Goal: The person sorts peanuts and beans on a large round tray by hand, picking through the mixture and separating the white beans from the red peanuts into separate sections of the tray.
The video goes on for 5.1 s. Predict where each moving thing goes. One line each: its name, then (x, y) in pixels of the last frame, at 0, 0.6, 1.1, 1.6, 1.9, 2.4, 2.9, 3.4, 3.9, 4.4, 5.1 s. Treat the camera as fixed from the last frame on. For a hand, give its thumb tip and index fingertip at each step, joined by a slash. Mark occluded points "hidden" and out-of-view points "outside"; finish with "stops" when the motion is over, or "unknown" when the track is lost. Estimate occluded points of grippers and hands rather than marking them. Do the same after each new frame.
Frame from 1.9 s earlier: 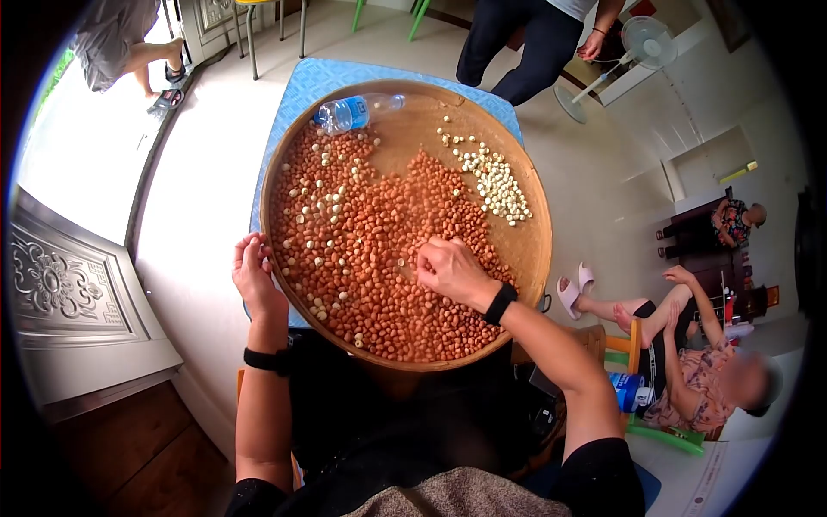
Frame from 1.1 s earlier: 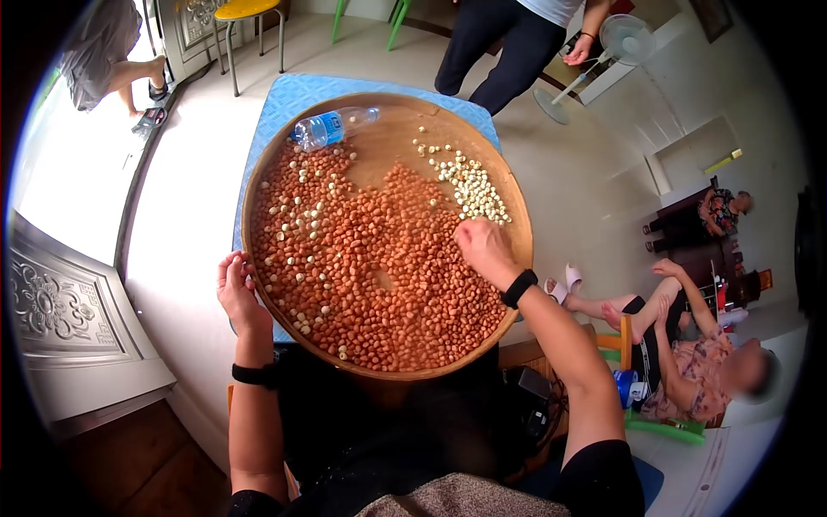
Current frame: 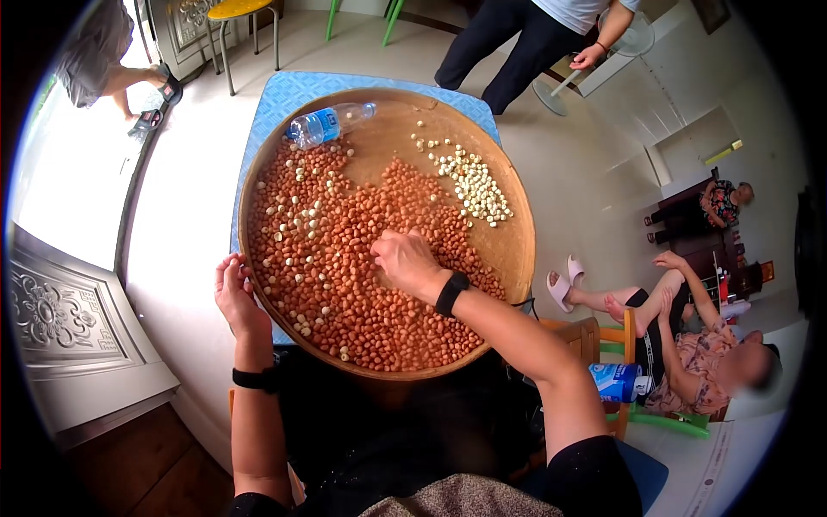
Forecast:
right hand: (382, 256)/(381, 256) (383, 254)/(386, 260) (477, 206)/(476, 195) (332, 311)/(327, 303) (339, 304)/(344, 301) (506, 193)/(505, 225) (356, 355)/(347, 345) (351, 351)/(352, 350) (359, 344)/(353, 336) stops

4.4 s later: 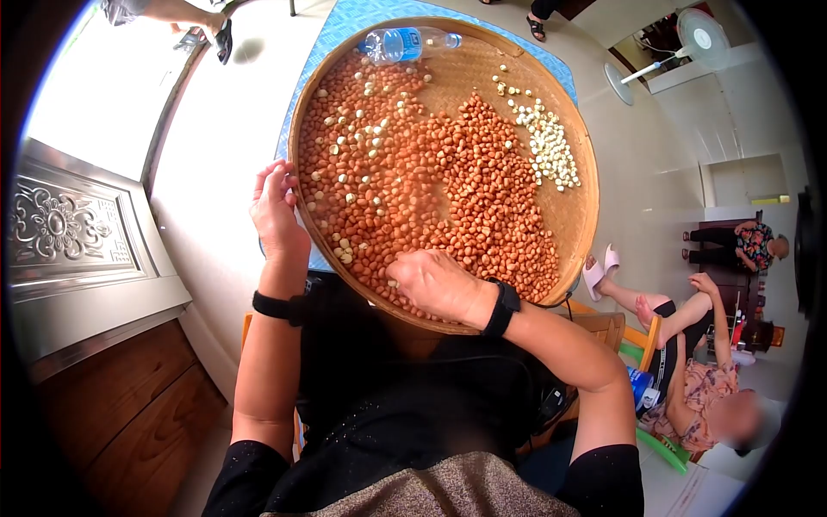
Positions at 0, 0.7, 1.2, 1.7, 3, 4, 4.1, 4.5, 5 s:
white bean: (392, 283) (392, 284) (472, 231) hidden hidden hidden hidden hidden hidden
right hand: (402, 281)/(404, 278) (402, 283)/(405, 276) (477, 230)/(476, 227) (482, 237)/(482, 236) (540, 194)/(539, 192) (516, 156)/(513, 154) (519, 161)/(517, 157) (505, 154)/(513, 131) (448, 240)/(446, 225)

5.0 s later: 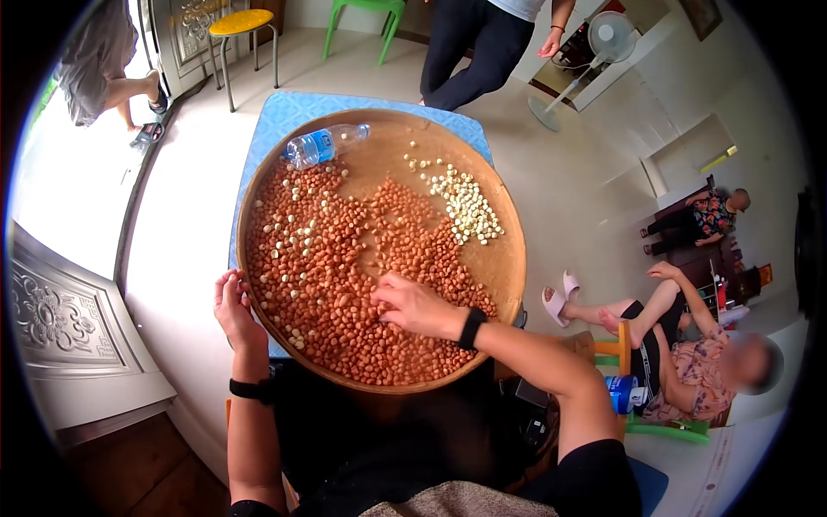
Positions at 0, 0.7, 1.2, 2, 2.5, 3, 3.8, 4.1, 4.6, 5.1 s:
right hand: (383, 314)/(379, 302) (380, 258)/(381, 260) (316, 246)/(300, 228) (373, 260)/(366, 256) (379, 253)/(374, 247) (367, 264)/(362, 258) (348, 263)/(349, 260) (362, 247)/(362, 249) (349, 254)/(352, 253) (340, 261)/(344, 254)

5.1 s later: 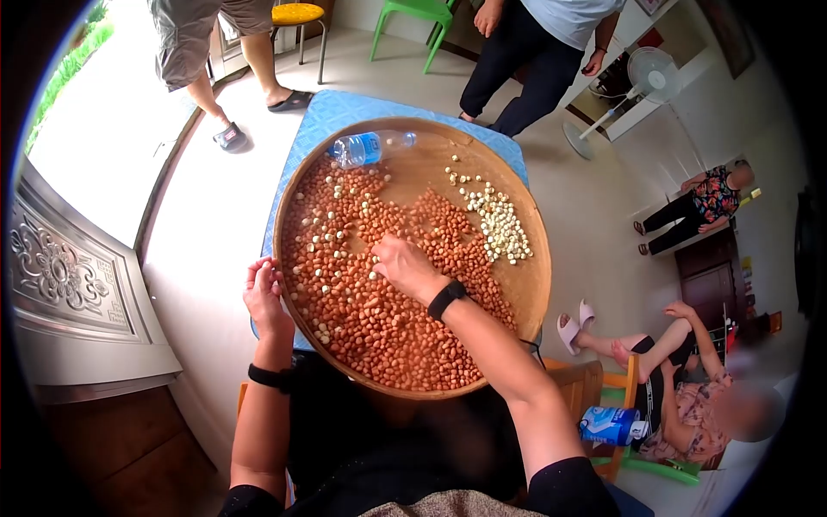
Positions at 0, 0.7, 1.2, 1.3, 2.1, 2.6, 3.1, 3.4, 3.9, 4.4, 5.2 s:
right hand: (375, 263)/(379, 257) (374, 247)/(388, 262) (396, 249)/(399, 263) (432, 249)/(432, 257) (393, 294)/(391, 283) (340, 326)/(337, 320) (353, 320)/(352, 321) (420, 274)/(417, 280) (364, 294)/(363, 299) (349, 291)/(353, 289) (518, 226)/(518, 230)

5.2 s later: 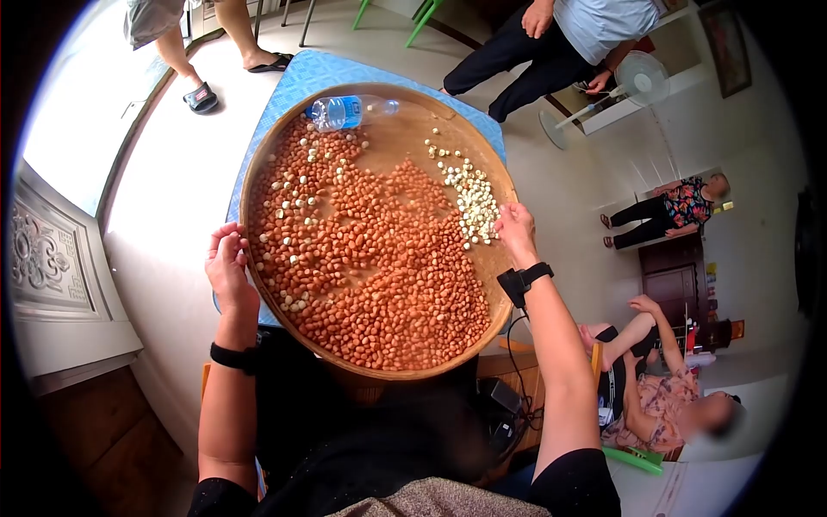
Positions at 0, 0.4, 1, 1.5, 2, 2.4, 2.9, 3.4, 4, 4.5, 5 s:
right hand: (497, 205)/(495, 209) (370, 277)/(371, 282) (335, 303)/(337, 298) (436, 249)/(441, 252) (367, 275)/(365, 274) (311, 287)/(311, 294) (318, 291)/(321, 291) (309, 304)/(309, 301) (308, 304)/(308, 300) (423, 245)/(423, 248) (452, 221)/(451, 218)

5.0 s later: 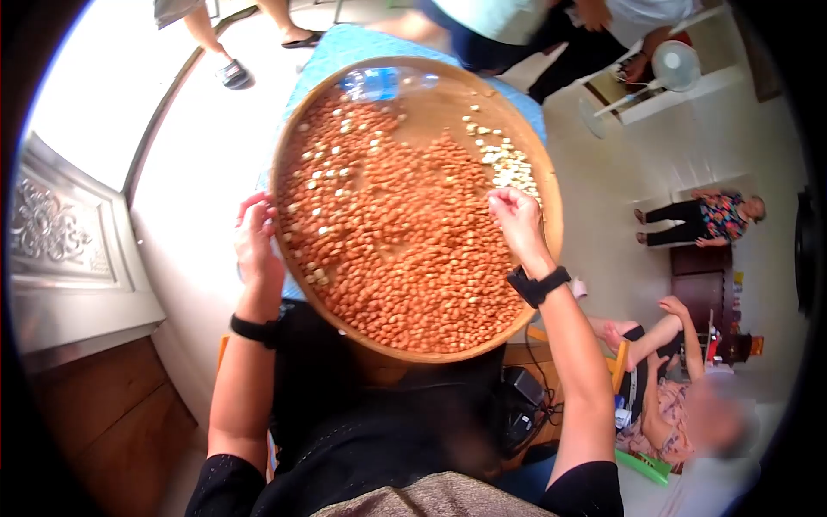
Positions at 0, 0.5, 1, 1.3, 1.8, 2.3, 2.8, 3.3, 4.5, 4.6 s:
white bean: hidden hidden hidden hidden hidden (324, 280) (354, 266) (381, 253) hidden hidden
white bean: hidden hidden hidden hidden hidden (314, 284) (314, 284) (314, 284) (332, 272) (332, 272)
right hand: (490, 200)/(489, 197) (323, 284)/(315, 271) (333, 272)/(330, 268) (318, 270)/(314, 262) (315, 271)/(314, 268) (344, 250)/(337, 255) (336, 273)/(334, 270) (384, 252)/(385, 250) (339, 273)/(341, 267) (340, 273)/(341, 265)

